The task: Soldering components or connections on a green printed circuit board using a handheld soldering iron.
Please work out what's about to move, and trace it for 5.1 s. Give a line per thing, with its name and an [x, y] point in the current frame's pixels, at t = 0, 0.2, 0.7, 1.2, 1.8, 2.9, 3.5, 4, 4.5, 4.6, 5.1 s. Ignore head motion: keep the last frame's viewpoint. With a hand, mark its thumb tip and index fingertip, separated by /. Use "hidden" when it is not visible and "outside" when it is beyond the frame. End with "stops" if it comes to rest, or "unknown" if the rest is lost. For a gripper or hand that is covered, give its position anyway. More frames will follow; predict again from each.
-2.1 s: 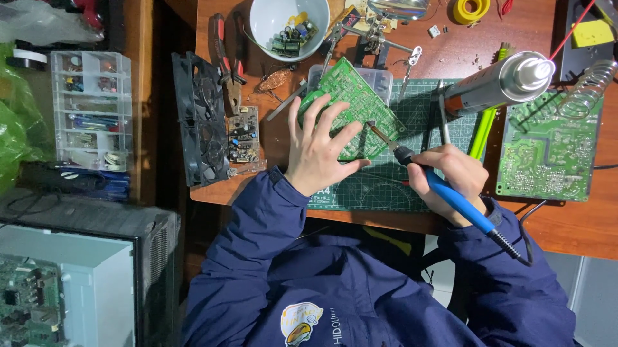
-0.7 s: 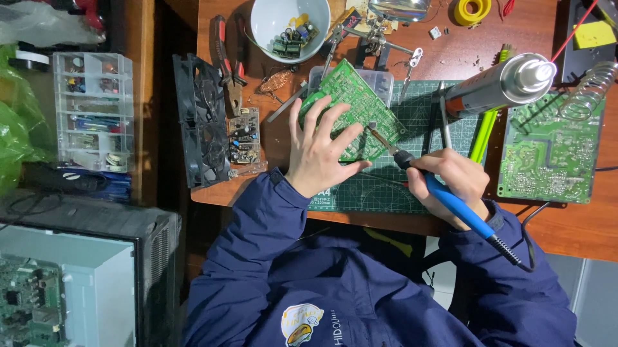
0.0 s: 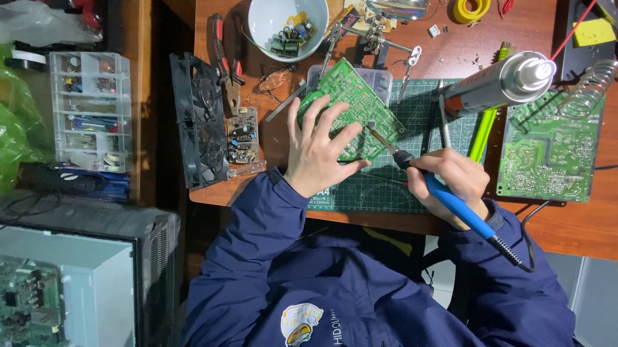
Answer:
blue-handled soldering iron: [442, 192] [442, 191] [442, 190] [441, 190] [457, 187] stops
right hand: [411, 170]/[410, 167] [412, 169]/[412, 166] [410, 168]/[409, 163] [409, 168]/[409, 162] [430, 158]/[426, 158] [427, 155]/[436, 157] [418, 153]/[424, 154] [418, 153]/[423, 155] [422, 151]/[427, 154] stops

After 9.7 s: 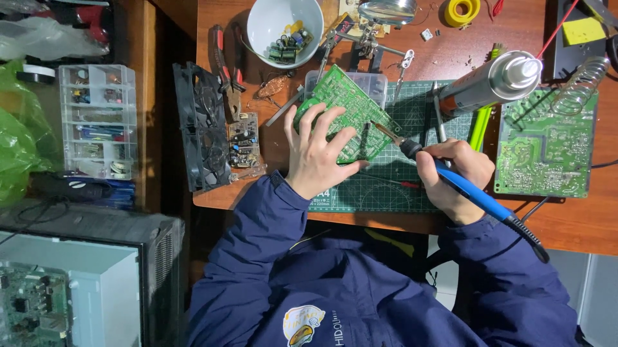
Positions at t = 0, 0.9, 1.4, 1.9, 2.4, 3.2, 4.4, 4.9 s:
right hand: [425, 152]/[426, 153] [422, 149]/[423, 156] [418, 150]/[421, 152] [420, 154]/[422, 156] [411, 156]/[416, 158] [413, 155]/[416, 157] [417, 160]/[420, 165] [414, 159]/[418, 164]

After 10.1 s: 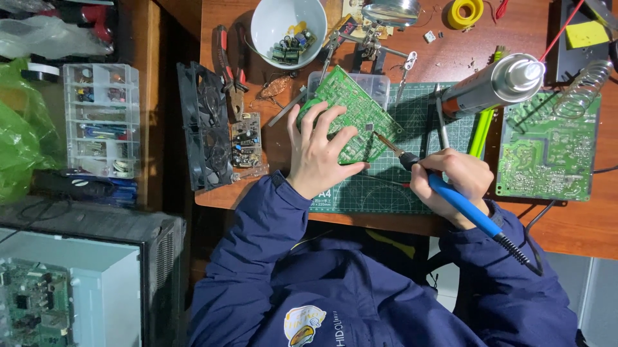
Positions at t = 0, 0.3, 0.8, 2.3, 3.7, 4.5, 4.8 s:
right hand: [414, 164]/[417, 168] [418, 164]/[421, 169] [420, 165]/[422, 168] [410, 171]/[414, 171] stops

